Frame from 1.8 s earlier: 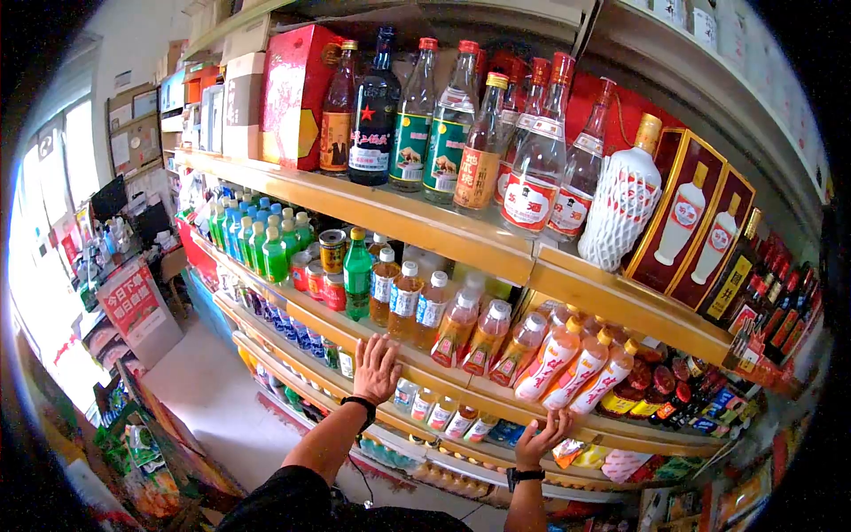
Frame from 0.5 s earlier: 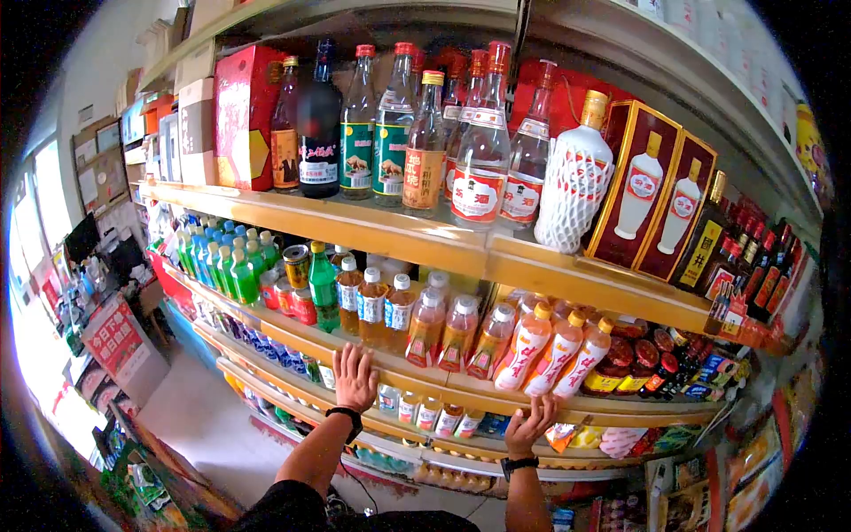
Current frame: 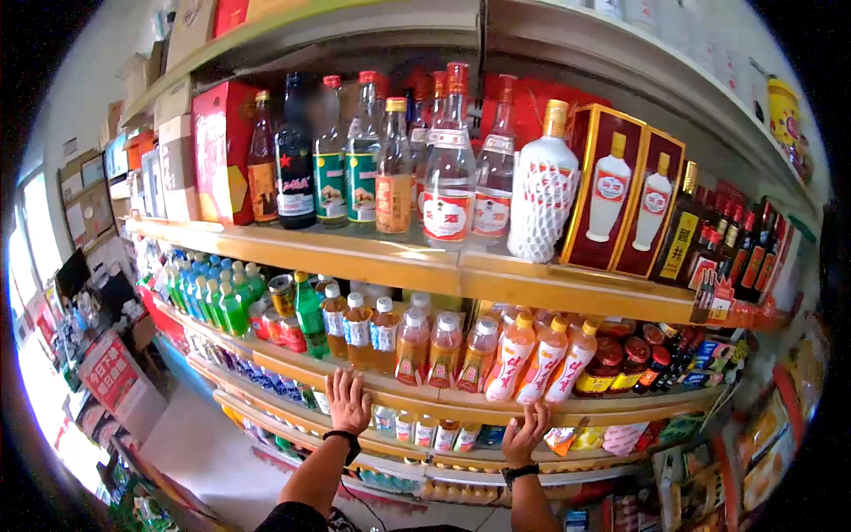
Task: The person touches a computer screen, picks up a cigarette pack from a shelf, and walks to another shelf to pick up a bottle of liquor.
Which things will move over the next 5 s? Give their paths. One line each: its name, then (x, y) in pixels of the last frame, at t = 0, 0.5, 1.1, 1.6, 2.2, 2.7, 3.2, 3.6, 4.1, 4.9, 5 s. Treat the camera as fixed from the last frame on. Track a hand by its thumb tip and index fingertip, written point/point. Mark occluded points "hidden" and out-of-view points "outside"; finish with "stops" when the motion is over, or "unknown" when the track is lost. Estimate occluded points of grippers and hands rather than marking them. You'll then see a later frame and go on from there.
left hand: (366, 394)/(359, 376) (366, 395)/(359, 376) (366, 394)/(359, 375) (368, 394)/(359, 375) (367, 394)/(359, 374) (368, 394)/(360, 374) (367, 394)/(359, 374) (367, 396)/(359, 375) (366, 394)/(359, 375) (260, 324)/(258, 305) (246, 307)/(244, 285)
right hand: (515, 420)/(530, 405) (515, 421)/(528, 407) (516, 421)/(529, 408) (516, 420)/(529, 405) (516, 421)/(530, 406) (516, 421)/(530, 406) (516, 421)/(529, 406) (516, 421)/(530, 406) (515, 421)/(527, 408) (512, 400)/(526, 388) (506, 385)/(522, 371)

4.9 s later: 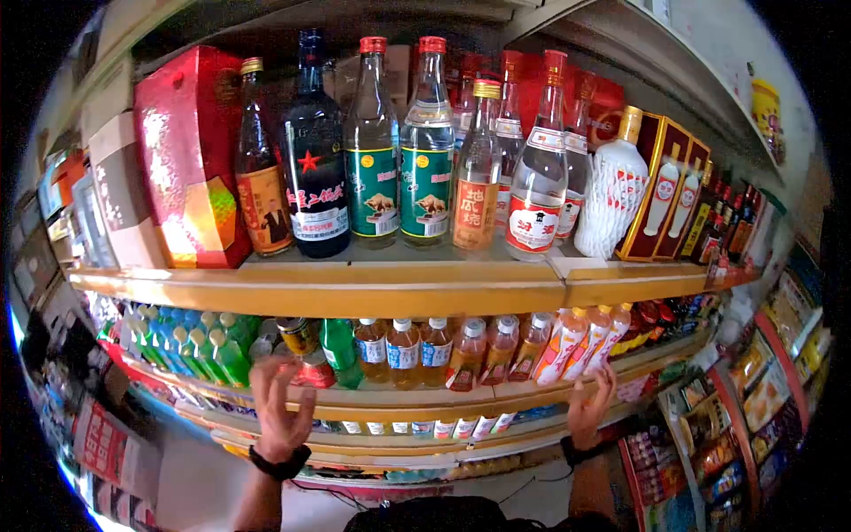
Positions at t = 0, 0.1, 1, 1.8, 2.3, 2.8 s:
clear liquor bottle with red cap and red-white label: (540, 173) (540, 173) (540, 173) (540, 173) (543, 181) (571, 172)
left hand: (307, 390)/(298, 369) (282, 375)/(271, 349) (219, 316)/(201, 273) (238, 314)/(210, 268) (239, 314)/(209, 267) (257, 390)/(237, 313)
right hand: (582, 384)/(594, 371) (590, 376)/(602, 360) (571, 197)/(590, 161) (540, 97)/(590, 95) (538, 110)/(581, 146) (598, 60)/(608, 54)

